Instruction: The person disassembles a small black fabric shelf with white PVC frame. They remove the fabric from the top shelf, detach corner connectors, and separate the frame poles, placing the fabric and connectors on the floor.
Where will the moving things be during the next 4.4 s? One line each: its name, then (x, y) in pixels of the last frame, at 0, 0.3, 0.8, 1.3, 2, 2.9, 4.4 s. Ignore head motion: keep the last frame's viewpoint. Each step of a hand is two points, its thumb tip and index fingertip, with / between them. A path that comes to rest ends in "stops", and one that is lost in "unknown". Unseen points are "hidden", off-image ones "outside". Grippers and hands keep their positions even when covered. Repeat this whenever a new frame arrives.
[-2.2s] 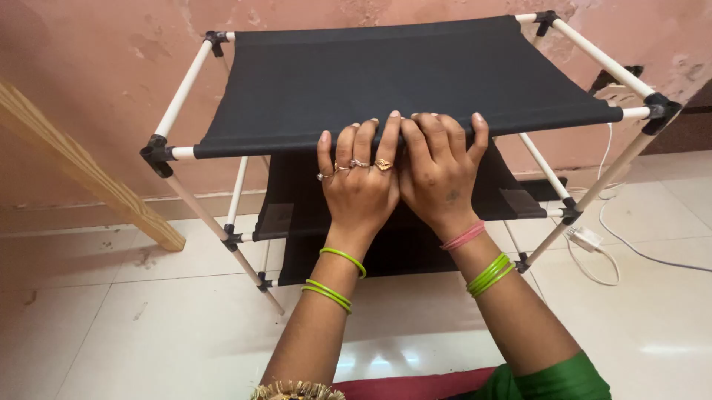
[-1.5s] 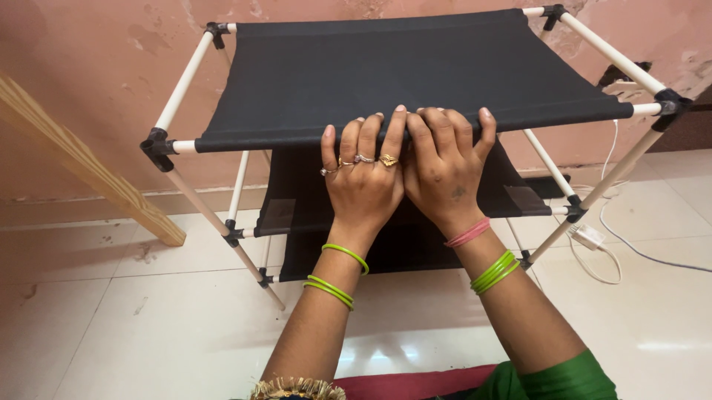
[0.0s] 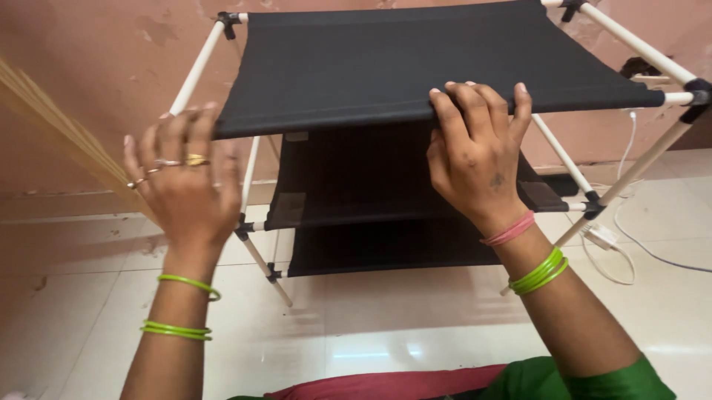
black fabric shelf panel with two white poles: (409, 64) (409, 64) (401, 60) (394, 60) (394, 64) (396, 69) (415, 74)
left hand: (226, 144)/(211, 105) (163, 127)/(172, 107) (156, 111)/(177, 108) (150, 116)/(154, 90) (139, 115)/(165, 104) (143, 117)/(172, 108) (137, 115)/(165, 104)
right hand: (440, 130)/(436, 92) (347, 142)/(341, 103) (198, 141)/(195, 131) (186, 134)/(194, 137) (159, 136)/(171, 127) (180, 136)/(186, 131) (351, 137)/(340, 120)

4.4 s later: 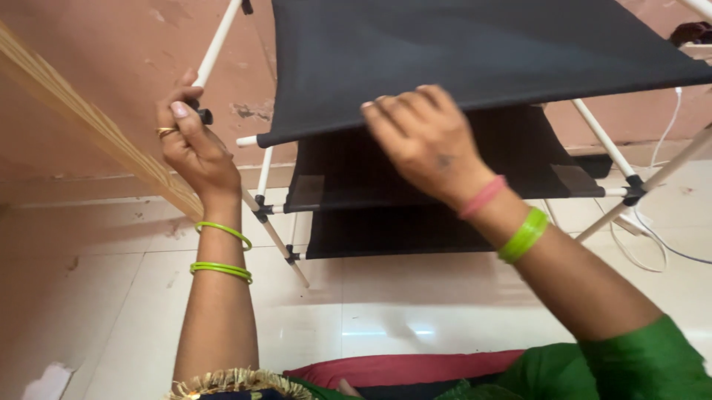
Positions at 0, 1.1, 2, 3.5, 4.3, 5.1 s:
black fabric shelf panel with two white poles: (456, 53) (475, 46) (437, 48) (415, 49) (415, 65) (413, 67)
left hand: (176, 106)/(200, 93) (401, 92)/(410, 74) outside (611, 120)/(644, 106) (552, 161)/(563, 147) (290, 159)/(282, 119)
right hand: (385, 121)/(374, 104) outside outside outside outside outside/(706, 83)

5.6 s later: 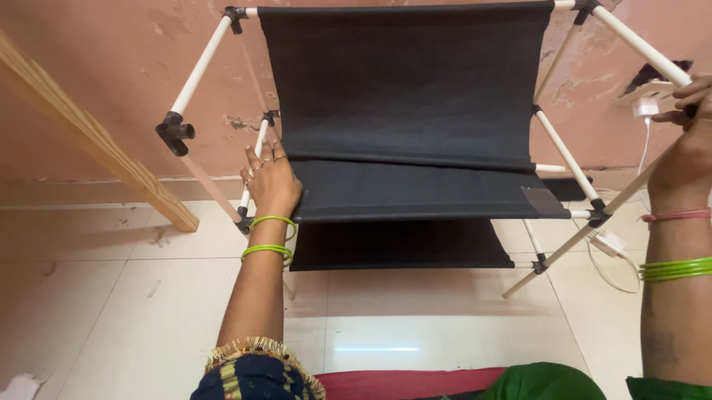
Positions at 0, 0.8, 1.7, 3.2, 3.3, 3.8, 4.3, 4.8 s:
black fabric shelf panel with two white poles: (403, 89) (398, 87) (395, 88) (394, 93) (393, 90) (379, 78) stops
left hand: (283, 177)/(273, 139) (284, 170)/(278, 147) (282, 174)/(277, 155) (281, 172)/(280, 161) (282, 174)/(282, 160) (189, 71)/(186, 52) (212, 94)/(210, 72) (212, 96)/(202, 80)
right hand: outside/(676, 116) outside/(686, 102) (707, 98)/(678, 98) (601, 111)/(582, 112) (520, 122)/(513, 124) (354, 121)/(356, 118) (298, 65)/(294, 47) (267, 28)/outside

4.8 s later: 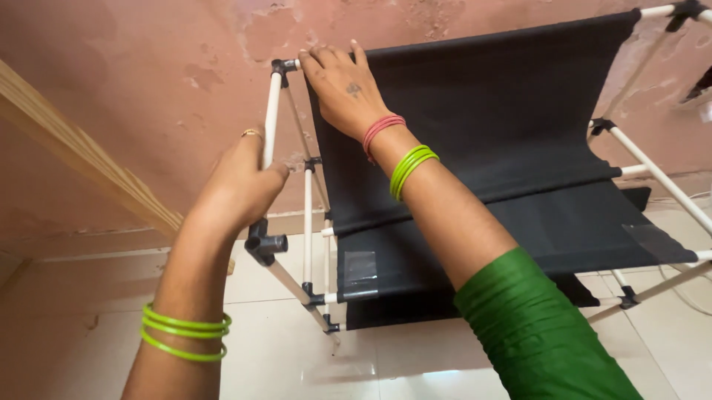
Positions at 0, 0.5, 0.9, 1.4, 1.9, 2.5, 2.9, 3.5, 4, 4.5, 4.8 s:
black fabric shelf panel with two white poles: (467, 124) (464, 125) (463, 125) (469, 132) (462, 127) (472, 128) (459, 126) (454, 132) (454, 132) (440, 138) (426, 139)
left hand: (279, 165)/(264, 147) (280, 181)/(255, 151) (282, 182)/(257, 150) (278, 183)/(251, 148) (276, 184)/(260, 148) (276, 179)/(257, 149) (276, 150)/(269, 141) (332, 130)/(298, 99) (545, 158)/(528, 121) (616, 82)/(639, 6) (671, 19)/outside
right hand: (323, 80)/(303, 52) (298, 75)/(302, 70) (293, 77)/(300, 71) (292, 79)/(297, 72) (285, 79)/(293, 73) (287, 89)/(298, 80) (320, 105)/(327, 82) (661, 80)/(688, 64) outside outside outside

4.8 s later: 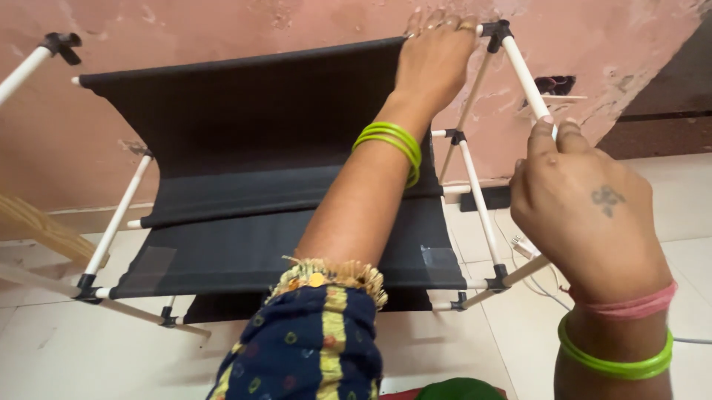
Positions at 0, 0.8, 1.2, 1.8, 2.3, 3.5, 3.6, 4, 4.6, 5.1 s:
black fabric shelf panel with two white poles: (278, 136) (284, 132) (279, 138) (278, 137) (274, 143) (301, 166) (302, 165) (292, 176) stops
left hand: (460, 45)/(468, 21) (476, 30)/(474, 28) (478, 33)/(472, 31) (478, 38)/(472, 31) (466, 39)/(470, 34) (430, 191)/(445, 171) (422, 204)/(437, 175) (277, 289)/(276, 270) (257, 294)/(260, 276) (257, 297)/(260, 278)
right hand: (535, 162)/(548, 132) (521, 163)/(548, 125) (523, 162)/(548, 126) (527, 161)/(549, 127) (528, 161)/(546, 129) (536, 142)/(545, 129) (540, 139)/(548, 128) (540, 126)/(552, 130) (446, 175)/(450, 178) (448, 207)/(436, 168)

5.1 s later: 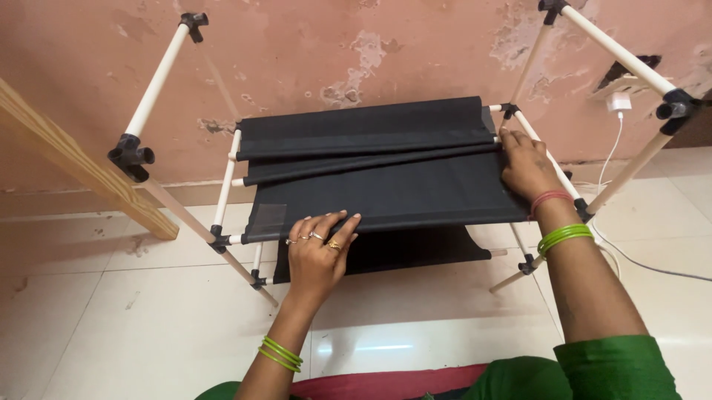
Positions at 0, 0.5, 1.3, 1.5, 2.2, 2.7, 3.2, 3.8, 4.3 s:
black fabric shelf panel with two white poles: (367, 138) (367, 138) (367, 138) (367, 138) (367, 138) (367, 138) (367, 138) (373, 136) (412, 156)
left hand: (353, 233)/(357, 215) (413, 289)/(424, 284) (501, 261)/(505, 255) (502, 260)/(510, 256) (500, 272)/(509, 258) (474, 282)/(490, 264) (318, 250)/(325, 228) (318, 255)/(325, 233) (321, 258)/(325, 236)
right hand: (514, 166)/(502, 130) (524, 267)/(519, 261) (529, 261)/(520, 260) (528, 261)/(520, 258) (521, 261)/(514, 259) (548, 281)/(546, 272) (477, 162)/(476, 156) (492, 172)/(483, 151) (514, 225)/(520, 207)

